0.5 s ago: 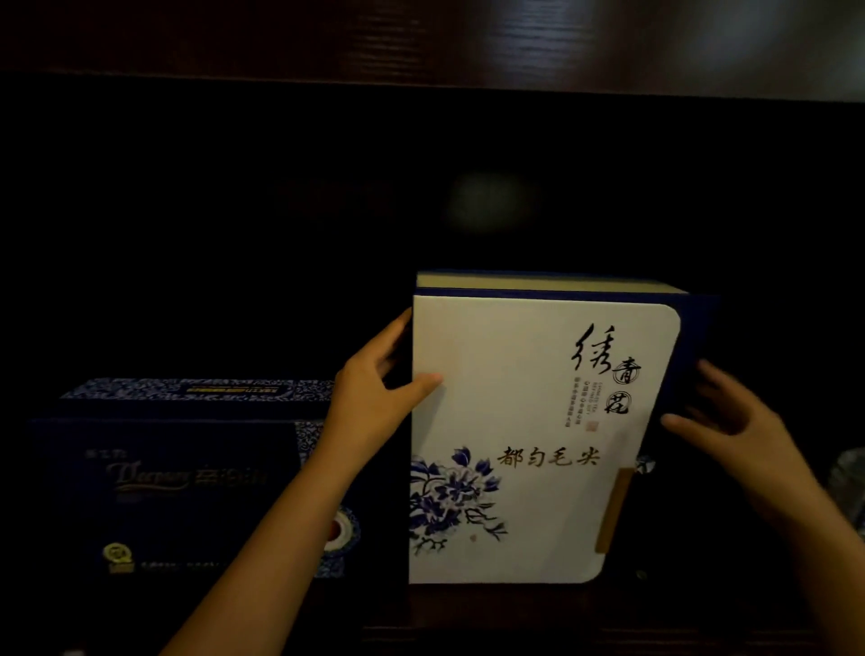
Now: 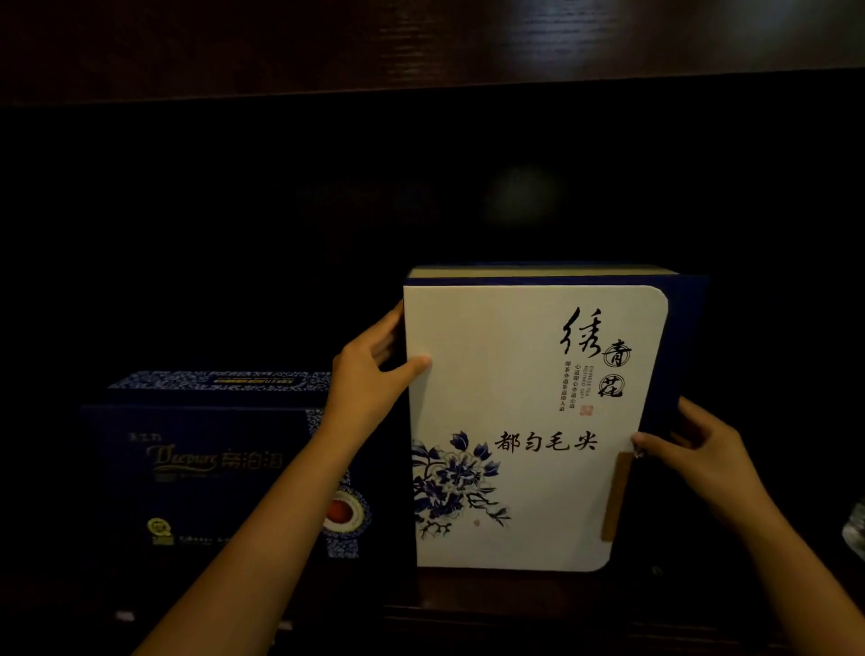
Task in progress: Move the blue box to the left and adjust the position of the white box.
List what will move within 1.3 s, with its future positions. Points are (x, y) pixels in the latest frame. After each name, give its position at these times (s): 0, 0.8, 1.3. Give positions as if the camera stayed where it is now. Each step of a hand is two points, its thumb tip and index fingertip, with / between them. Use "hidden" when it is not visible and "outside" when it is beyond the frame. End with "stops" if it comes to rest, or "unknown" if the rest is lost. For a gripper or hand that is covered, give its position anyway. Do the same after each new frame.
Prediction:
white tea gift box with blue flowers: (538, 419) (506, 417) (506, 416)
left hand: (428, 359)/(402, 298) (401, 358)/(375, 299) (402, 356)/(378, 299)
right hand: (629, 436)/(665, 388) (599, 433)/(634, 380) (597, 431)/(633, 382)

